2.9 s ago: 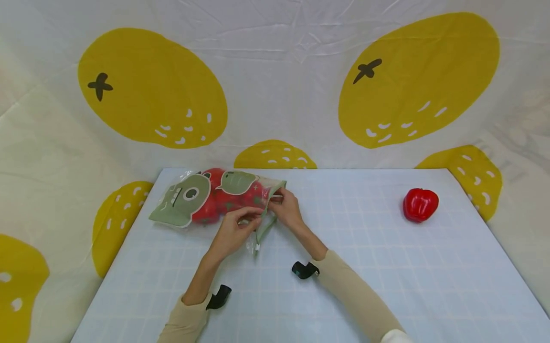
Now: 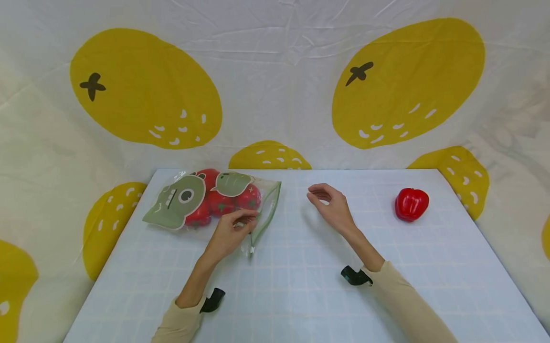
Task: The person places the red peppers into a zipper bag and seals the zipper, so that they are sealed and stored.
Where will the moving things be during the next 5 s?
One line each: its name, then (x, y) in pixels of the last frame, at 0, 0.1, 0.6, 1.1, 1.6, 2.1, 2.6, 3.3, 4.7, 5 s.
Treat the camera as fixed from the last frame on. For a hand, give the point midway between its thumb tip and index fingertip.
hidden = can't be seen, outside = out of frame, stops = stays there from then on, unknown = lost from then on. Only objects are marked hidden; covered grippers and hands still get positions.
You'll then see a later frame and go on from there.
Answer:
red bell pepper: (412, 204) (412, 204) (412, 204) (412, 204) (412, 204) (412, 204) (411, 204) (411, 206) (387, 202) (377, 199)
right hand: (308, 193) (312, 192) (336, 188) (364, 183) (395, 180) (414, 185) (418, 192) (421, 200) (400, 199) (390, 196)

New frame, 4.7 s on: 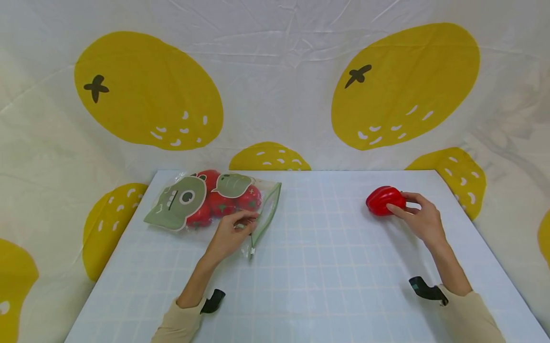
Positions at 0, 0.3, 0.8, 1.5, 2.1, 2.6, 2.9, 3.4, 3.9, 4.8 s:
red bell pepper: (386, 201) (376, 198) (356, 196) (330, 195) (303, 198) (284, 202) (276, 206) (267, 210) (262, 215) (245, 214)
right hand: (399, 199) (389, 197) (369, 195) (341, 195) (312, 198) (293, 201) (283, 204) (273, 208) (268, 215) (257, 218)

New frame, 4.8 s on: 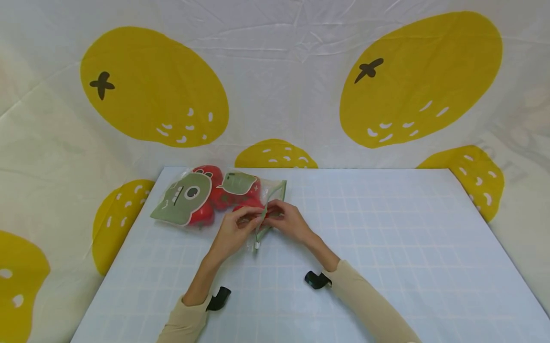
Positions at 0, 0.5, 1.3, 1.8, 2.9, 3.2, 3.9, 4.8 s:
red bell pepper: (249, 212) (238, 213) (230, 217) stops
left hand: (261, 218) (261, 218) (261, 220) (262, 222) (254, 254) (253, 263) (258, 264) (259, 259)
right hand: (261, 217) (256, 215) (257, 215) (268, 213) (278, 236) (271, 248) (258, 257) (261, 247)

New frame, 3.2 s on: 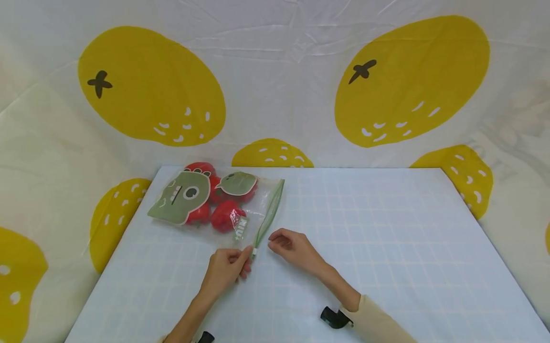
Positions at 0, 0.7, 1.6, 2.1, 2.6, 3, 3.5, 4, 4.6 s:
right hand: (267, 245) (255, 254) (258, 244) (263, 229) (268, 216) (270, 208) (271, 199) (273, 190) (277, 179)

